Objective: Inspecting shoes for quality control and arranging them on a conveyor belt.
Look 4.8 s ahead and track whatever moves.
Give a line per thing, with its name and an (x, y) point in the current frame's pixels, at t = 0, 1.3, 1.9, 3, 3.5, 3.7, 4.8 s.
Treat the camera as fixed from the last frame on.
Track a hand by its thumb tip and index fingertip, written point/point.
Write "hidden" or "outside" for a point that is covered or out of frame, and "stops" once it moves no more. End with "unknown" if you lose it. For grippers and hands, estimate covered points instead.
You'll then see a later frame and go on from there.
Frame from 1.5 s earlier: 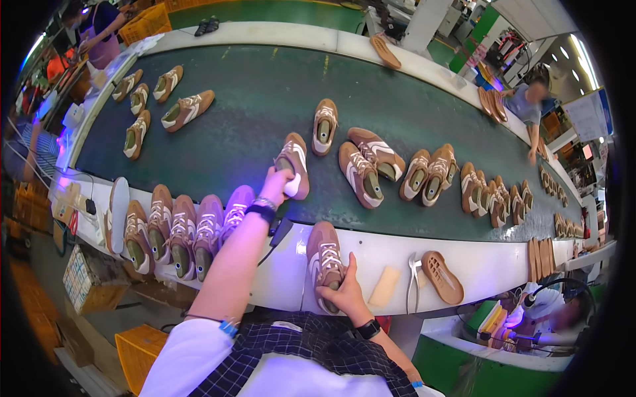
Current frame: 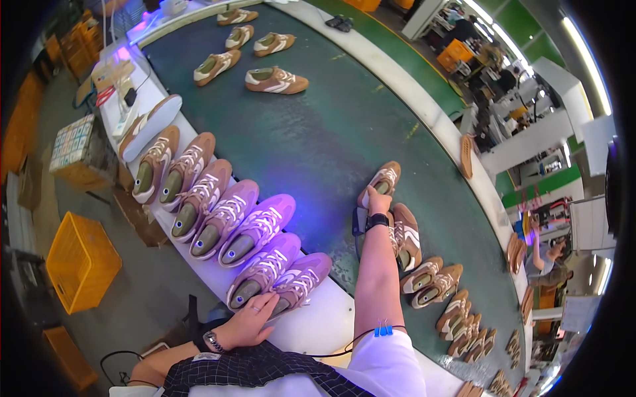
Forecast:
brown sneaker with white stripe: (298, 283) (285, 324) (255, 305) (309, 250) (338, 222) (354, 209) (307, 226)
brown sneaker with white stripe: (382, 184) (322, 342) (309, 326) (355, 277) (375, 261) (384, 239) (384, 281)
left hand: (272, 328)/(279, 300) (234, 332)/(270, 293) (207, 321)/(239, 277) (249, 258)/(298, 224) (285, 259)/(313, 194) (312, 265)/(314, 191) (286, 209)/(302, 197)
right hand: (368, 187)/(383, 196) (306, 375)/(310, 337) (303, 363)/(304, 320) (353, 323)/(348, 271) (354, 305)/(381, 257) (339, 287)/(393, 254) (386, 289)/(387, 267)

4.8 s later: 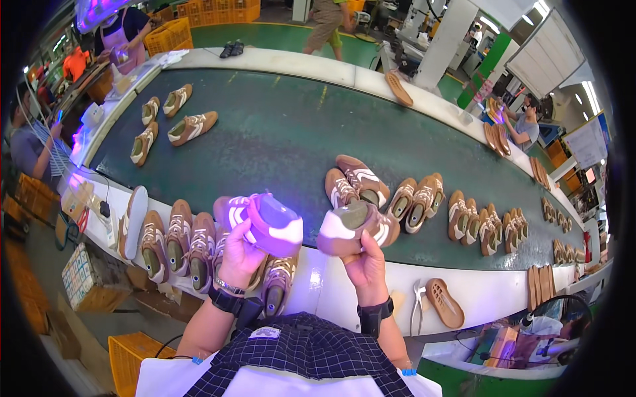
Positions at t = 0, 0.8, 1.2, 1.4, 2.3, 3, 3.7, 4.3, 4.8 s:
brown sneaker with white stripe: (260, 222) (265, 231) (260, 231) (258, 230) (320, 291) stops
brown sneaker with white stripe: (279, 283) (279, 283) (279, 283) (279, 283) (279, 277) (274, 285) (297, 271) (258, 243) (251, 233)
brown sneaker with white stripe: (358, 229) (355, 242) (353, 242) (354, 241) (362, 292) (354, 286) (349, 269) (344, 241) (348, 244)
left hand: (252, 220)/(261, 205) (257, 227)/(262, 220) (257, 229)/(260, 220) (255, 229)/(259, 219) (274, 304)/(265, 276) (260, 316)/(258, 274) (239, 298)/(251, 252) (246, 233)/(265, 222) (240, 229)/(253, 220)
right hand: (363, 234)/(358, 218) (352, 242)/(350, 231) (348, 244)/(349, 232) (348, 242)/(348, 230) (373, 302)/(360, 294) (372, 309)/(347, 292) (362, 292)/(314, 271) (352, 246)/(342, 230) (346, 249)/(340, 239)

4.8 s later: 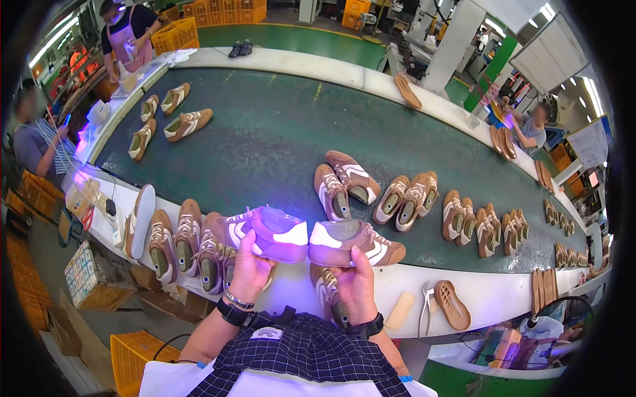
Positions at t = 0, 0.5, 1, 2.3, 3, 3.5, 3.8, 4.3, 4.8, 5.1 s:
brown sneaker with white stripe: (262, 233) (265, 234) (264, 235) (243, 160) stops
brown sneaker with white stripe: (356, 244) (356, 246) (358, 247) (338, 106) stops
brown sneaker with white stripe: (331, 193) (331, 193) (331, 193) (323, 193) (268, 239) (276, 258) (295, 270) (289, 267) (295, 253) (294, 257)
brown sneaker with white stripe: (354, 176) (354, 176) (354, 176) (354, 176) (332, 167) (345, 216) (351, 268) (354, 271) (342, 252) (345, 257)
left hand: (251, 230)/(263, 221) (256, 231)/(266, 221) (256, 232)/(266, 223) (262, 219)/(264, 213) (265, 248)/(281, 237) (256, 259)/(296, 265) (274, 266)/(310, 286) (278, 272)/(301, 279) (278, 266)/(300, 243) (273, 273)/(300, 249)
right hand: (356, 249)/(349, 239) (357, 250)/(349, 241) (356, 252)/(350, 242) (321, 198)/(337, 189) (342, 197)/(351, 158) (373, 227)/(358, 219) (384, 296)/(361, 265) (381, 298)/(362, 261) (360, 260)/(336, 250) (361, 264)/(340, 250)

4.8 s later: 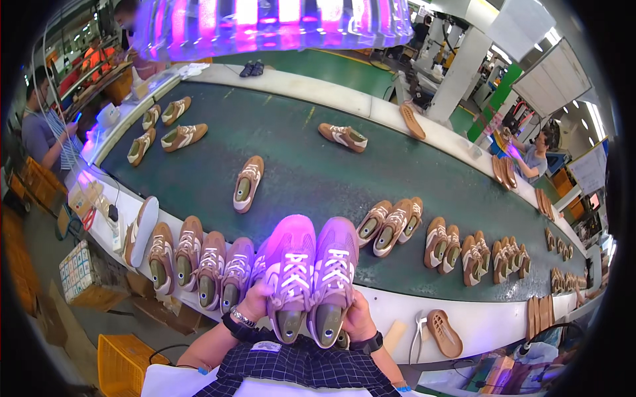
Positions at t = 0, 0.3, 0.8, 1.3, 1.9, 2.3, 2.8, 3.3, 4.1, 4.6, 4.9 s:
brown sneaker with white stripe: (289, 277) (288, 281) (272, 258) (272, 258) (270, 260) (268, 261) (281, 262) (269, 171) stops
brown sneaker with white stripe: (334, 280) (334, 284) (365, 270) (362, 276) (360, 277) (361, 279) (348, 284) (359, 165) (334, 151) stops
brown sneaker with white stripe: (393, 227) (393, 227) (393, 227) (393, 227) (393, 227) (393, 227) (393, 227) (393, 227) (334, 259) (283, 288) (275, 293)
brown sneaker with white stripe: (374, 222) (374, 222) (374, 222) (374, 222) (374, 222) (374, 222) (374, 222) (374, 222) (374, 222) (358, 218) (365, 225)
left hand: (273, 288)/(295, 268) (267, 294)/(295, 273) (261, 255)/(271, 240) (265, 256)/(273, 243) (265, 257)/(272, 248) (266, 260)/(271, 250) (268, 246)/(292, 241) (255, 203)/(260, 204) (288, 266)/(301, 266) (256, 294)/(271, 288) (253, 302)/(270, 297)
right hand: (351, 287)/(329, 276) (352, 291)/(332, 277) (370, 270)/(365, 256) (367, 277)/(362, 266) (365, 279)/(362, 268) (364, 280)/(361, 269) (361, 287)/(344, 278) (358, 187)/(359, 186) (339, 276)/(336, 255) (339, 222)/(359, 224) (370, 227)/(365, 221)

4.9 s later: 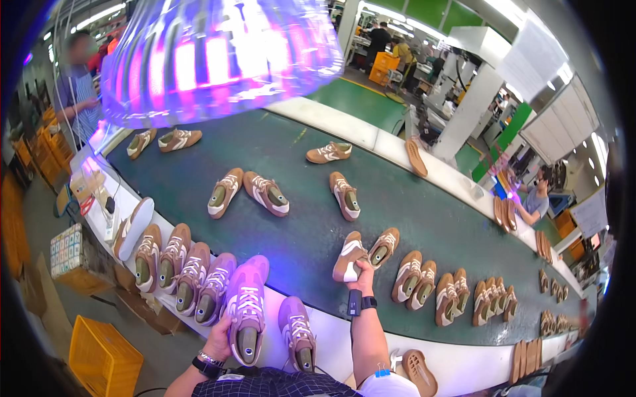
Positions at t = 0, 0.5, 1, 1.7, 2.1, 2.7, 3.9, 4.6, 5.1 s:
brown sneaker with white stripe: (246, 309) (245, 308) (256, 318) (236, 323) (217, 315) (247, 288) (236, 272) stops
brown sneaker with white stripe: (351, 257) (350, 206) (321, 324) (293, 341) (276, 323) (290, 294) (327, 295) (330, 297) (338, 299)
left hand: (227, 314)/(245, 312) (225, 310)/(242, 303) (232, 311)/(271, 325) (226, 321)/(250, 340) (209, 311)/(233, 332) (224, 287)/(244, 275) (231, 272)/(238, 263) (236, 274)/(244, 264) (239, 279)/(244, 266)
right hand: (357, 260)/(353, 252) (364, 224)/(356, 212) (343, 354)/(313, 317) (315, 371)/(294, 334) (301, 359)/(285, 327) (285, 338)/(324, 282) (328, 301)/(333, 285) (328, 303)/(332, 290) (331, 307)/(337, 292)

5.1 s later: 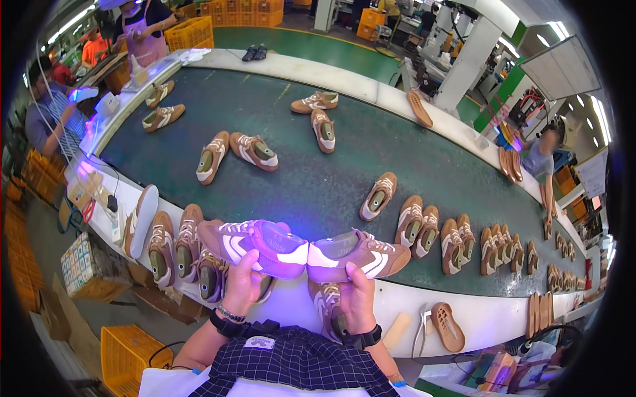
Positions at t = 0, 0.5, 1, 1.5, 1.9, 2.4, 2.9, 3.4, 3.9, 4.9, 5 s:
brown sneaker with white stripe: (328, 308) (328, 308) (328, 308) (328, 308) (328, 308) (336, 312) (341, 323) (330, 302) (285, 273) (294, 264) (295, 265)
brown sneaker with white stripe: (254, 247) (259, 251) (267, 280) (285, 295) (323, 299) stops
brown sneaker with white stripe: (358, 257) (360, 260) (386, 290) (383, 316) (369, 324) (362, 326) (367, 334) (373, 303) (388, 278) stops
left hand: (254, 252)/(256, 237) (259, 255)/(260, 240) (248, 277)/(268, 262) (260, 294)/(290, 291) (290, 306)/(295, 290) (357, 281)/(344, 270) (339, 324)/(340, 296) (309, 287)/(336, 278) (274, 275)/(278, 256) (287, 266)/(290, 251) (287, 268)/(289, 252)
right hand: (351, 265)/(354, 249) (353, 266)/(356, 251) (404, 293)/(381, 284) (396, 324)/(381, 316) (381, 331)/(365, 324) (374, 335)/(358, 326) (381, 341)/(359, 335) (395, 308)/(366, 294) (394, 286)/(385, 265) (390, 281)/(384, 264) (390, 282)/(384, 265)

